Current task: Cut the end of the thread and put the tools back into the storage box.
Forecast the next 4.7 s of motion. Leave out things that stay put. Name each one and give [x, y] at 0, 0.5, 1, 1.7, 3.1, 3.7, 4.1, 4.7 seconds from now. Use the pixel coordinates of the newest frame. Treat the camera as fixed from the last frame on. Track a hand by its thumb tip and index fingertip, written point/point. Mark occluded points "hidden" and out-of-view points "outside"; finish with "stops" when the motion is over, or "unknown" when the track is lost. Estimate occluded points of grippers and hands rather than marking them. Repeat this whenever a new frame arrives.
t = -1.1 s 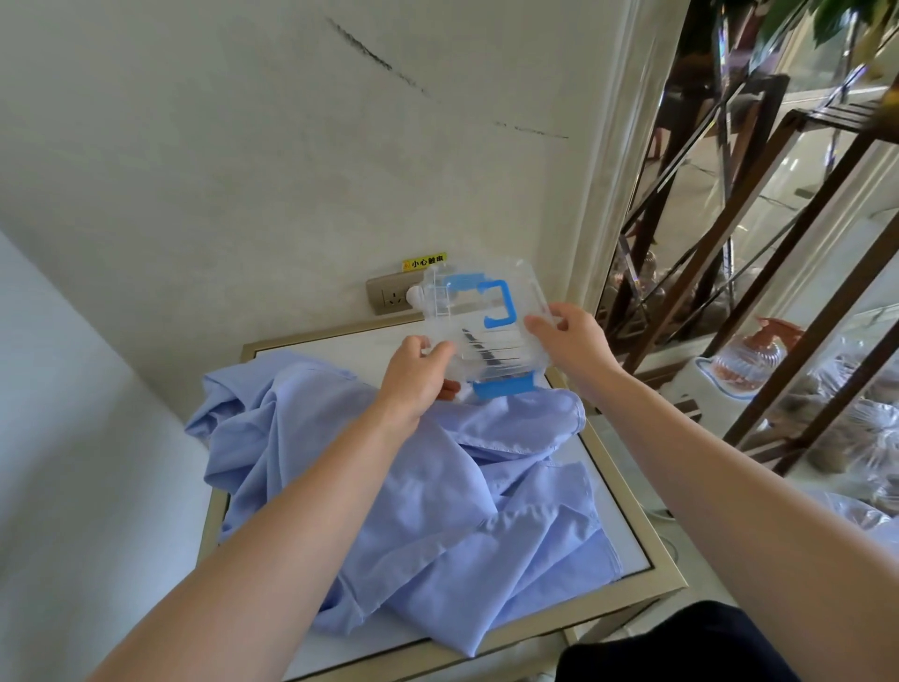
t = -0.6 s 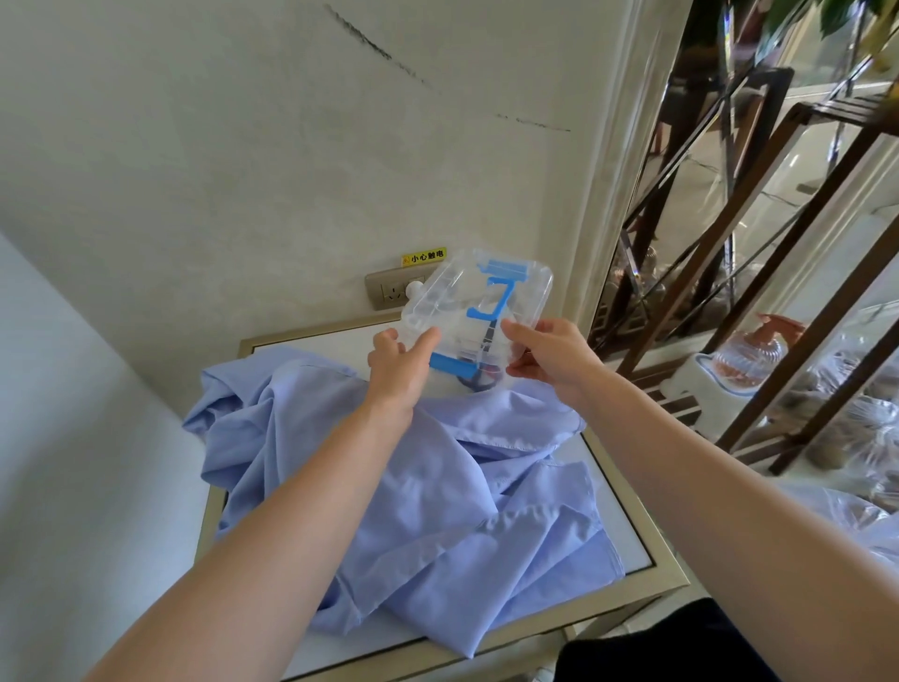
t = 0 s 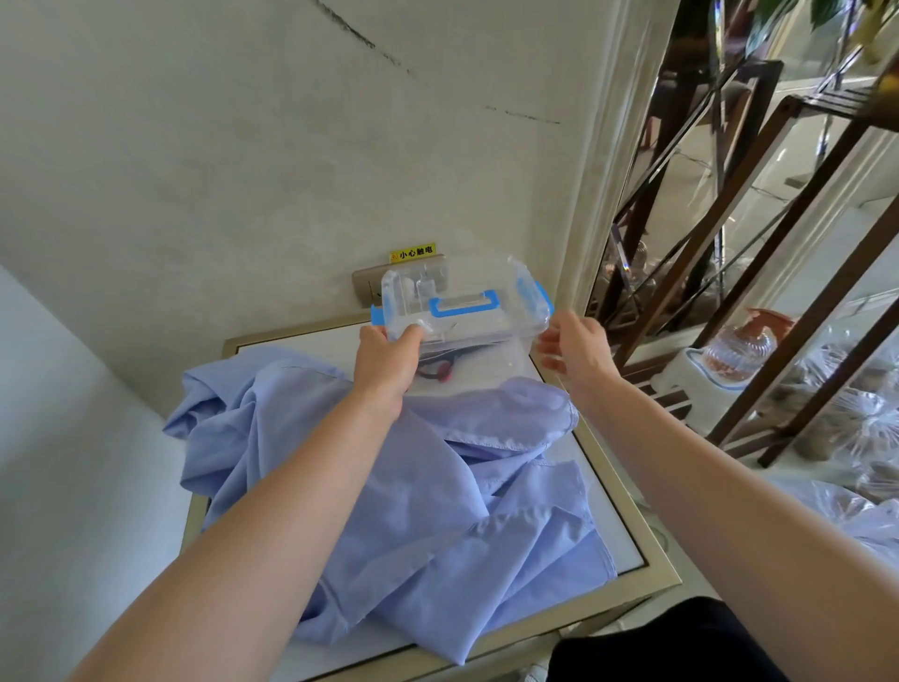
clear plastic storage box: [464, 359] [464, 359] [470, 353] [447, 346] [449, 338] [460, 315] [463, 322] [463, 322]
light blue shirt: [400, 492] [400, 492] [400, 492] [400, 492] [400, 492] [400, 492] [392, 503] [377, 433]
left hand: [424, 324]/[408, 335] [490, 347]/[493, 303] [463, 345]/[490, 306] [401, 315]/[353, 306] [419, 375]/[377, 314] [411, 352]/[393, 296] [355, 391]/[314, 358] [346, 414]/[296, 358]
right hand: [553, 323]/[545, 329] [518, 315]/[532, 318] [512, 308]/[521, 286] [455, 335]/[466, 303] [446, 380]/[456, 302] [456, 361]/[466, 288] [420, 508]/[426, 386] [425, 399]/[427, 396]

